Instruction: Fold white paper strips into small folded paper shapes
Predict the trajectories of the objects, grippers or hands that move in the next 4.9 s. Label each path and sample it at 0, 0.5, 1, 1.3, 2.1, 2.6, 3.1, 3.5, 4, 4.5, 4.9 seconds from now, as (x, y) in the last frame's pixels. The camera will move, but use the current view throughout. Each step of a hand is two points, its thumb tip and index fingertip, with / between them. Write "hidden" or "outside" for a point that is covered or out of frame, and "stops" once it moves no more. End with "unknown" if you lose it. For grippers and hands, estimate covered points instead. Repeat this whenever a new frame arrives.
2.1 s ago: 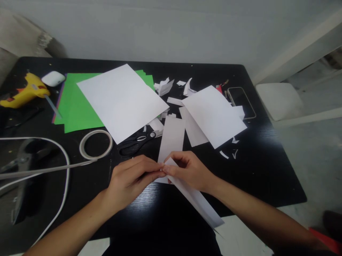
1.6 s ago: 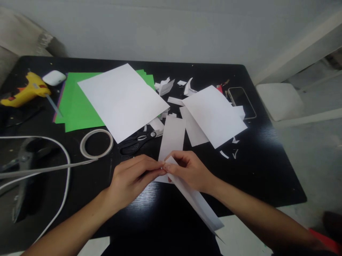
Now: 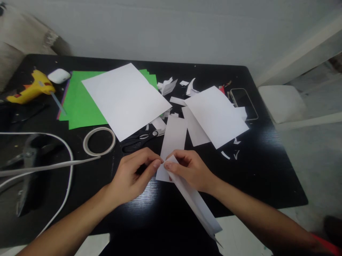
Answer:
folded white paper strip: (192, 193) (185, 191) (186, 186) (186, 186) (186, 188) (184, 186) (181, 183) (180, 182) (176, 178) (166, 167) (163, 163)
left hand: (158, 161)/(162, 167) (158, 161)/(157, 168) (156, 157)/(154, 165) (156, 158)/(154, 166) (160, 156)/(156, 169) (163, 160)/(159, 169) (158, 155)/(152, 166) (163, 159)/(157, 168) (164, 161)/(159, 168) (154, 153)/(147, 163) (162, 157)/(157, 171)
right hand: (163, 166)/(167, 169) (164, 163)/(162, 172) (162, 162)/(162, 173) (162, 163)/(162, 174) (160, 165)/(158, 176) (160, 167)/(160, 179) (161, 171)/(159, 179) (160, 171)/(158, 176) (161, 168)/(159, 176) (162, 174)/(158, 180) (160, 171)/(157, 178)

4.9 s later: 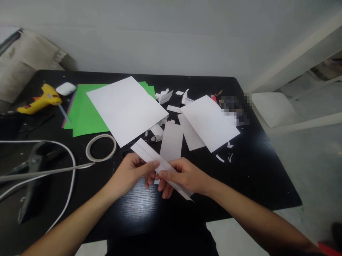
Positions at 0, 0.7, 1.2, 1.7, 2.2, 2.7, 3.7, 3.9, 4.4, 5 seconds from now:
folded white paper strip: (161, 166) (147, 157) (146, 156) (146, 156) (142, 153) (148, 155) (150, 201) (150, 202) (148, 205) (136, 205)
left hand: (160, 161)/(155, 175) (157, 160)/(151, 171) (156, 162)/(151, 172) (157, 162)/(151, 172) (154, 157)/(148, 168) (148, 154)/(151, 152) (167, 176)/(164, 172) (167, 175)/(167, 174) (167, 167)/(159, 178) (162, 164)/(161, 176)
right hand: (158, 173)/(156, 181) (156, 176)/(157, 181) (158, 169)/(155, 178) (158, 169)/(157, 178) (160, 167)/(160, 175) (182, 148)/(189, 155) (163, 165)/(167, 165) (163, 163)/(166, 156) (163, 165)/(166, 166) (162, 171)/(164, 164)

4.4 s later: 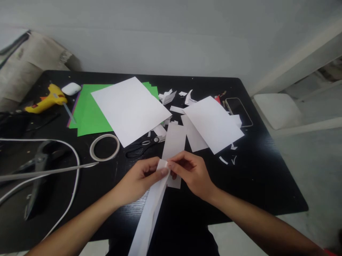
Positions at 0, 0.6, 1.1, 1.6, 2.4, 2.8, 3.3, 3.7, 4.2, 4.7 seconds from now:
folded white paper strip: (151, 206) (139, 205) (138, 202) (136, 204) (138, 203) (141, 203) (135, 206) (134, 207) stops
left hand: (170, 168)/(162, 179) (165, 165)/(164, 177) (165, 167)/(162, 175) (166, 168)/(160, 176) (166, 169)/(161, 176) (165, 166)/(163, 172) (164, 165)/(159, 172) stops
right hand: (167, 166)/(169, 167) (165, 172)/(167, 165) (165, 173)/(167, 168) (165, 174)/(165, 168) (167, 173)/(167, 169) (166, 171)/(167, 168) (164, 175)/(164, 168) stops

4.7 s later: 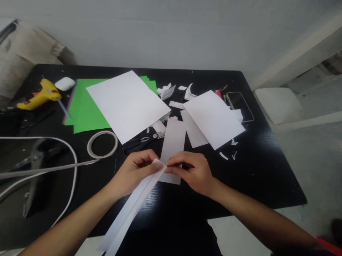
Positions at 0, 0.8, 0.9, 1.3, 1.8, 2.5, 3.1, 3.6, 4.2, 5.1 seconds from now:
folded white paper strip: (133, 206) (133, 204) (133, 204) (132, 204) (133, 204) (133, 208) (136, 204) (137, 198) (135, 200) (138, 195)
left hand: (163, 163)/(158, 171) (165, 166)/(159, 172) (164, 166)/(159, 172) (164, 164)/(158, 170) (164, 165)/(158, 171) (165, 165)/(160, 172) (164, 164)/(161, 172) (166, 163)/(160, 171) (166, 164)/(158, 173) (166, 169)/(157, 179)
right hand: (165, 171)/(165, 166) (166, 173)/(165, 171) (166, 174)/(165, 171) (166, 172)/(165, 169) (166, 172)/(165, 169) (166, 169)/(168, 174) (167, 169)/(169, 176) (171, 161)/(172, 169) (169, 164)/(171, 171) (167, 161)/(172, 174)

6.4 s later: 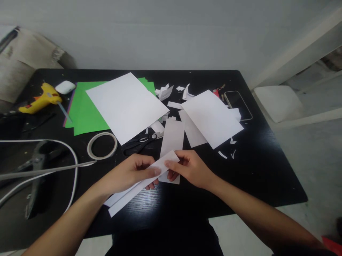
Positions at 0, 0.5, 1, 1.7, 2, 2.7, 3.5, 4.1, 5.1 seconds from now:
folded white paper strip: (142, 182) (142, 185) (141, 186) (141, 187) (142, 187) (144, 186) (148, 178) (156, 164) (154, 174)
left hand: (162, 170)/(159, 180) (164, 172)/(159, 182) (165, 172)/(160, 181) (164, 177)/(162, 186) (163, 175)/(160, 186) (162, 180)/(158, 190) (158, 175)/(151, 186) (152, 166)/(150, 172) (149, 193)/(157, 176)
right hand: (163, 165)/(165, 167) (161, 172)/(165, 168) (161, 171)/(165, 169) (159, 176)/(162, 172) (160, 174)/(163, 171) (158, 177)/(164, 172) (163, 169)/(167, 162) (169, 158)/(172, 151) (171, 182)/(162, 178)

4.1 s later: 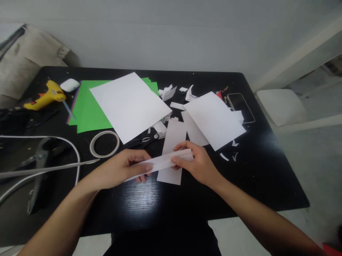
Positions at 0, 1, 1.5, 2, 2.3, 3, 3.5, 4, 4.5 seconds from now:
folded white paper strip: (158, 164) (156, 173) (157, 175) (157, 176) (157, 177) (157, 170) stops
flat white paper strip: (173, 148) (173, 148) (173, 148) (173, 148) (173, 148) (182, 154) stops
left hand: (154, 166)/(152, 171) (150, 192)/(158, 176) (153, 197)/(159, 179) (148, 188)/(158, 181) (148, 189)/(157, 182) (147, 186)/(156, 174) (147, 185)/(155, 173) (149, 179)/(152, 170) (148, 178)/(154, 174)
right hand: (171, 158)/(174, 152) (172, 182)/(163, 178) (173, 182)/(165, 178) (170, 183)/(165, 183) (170, 185)/(163, 184) (168, 182)/(160, 177) (168, 183)/(159, 178) (167, 180)/(160, 174) (167, 174)/(161, 171)

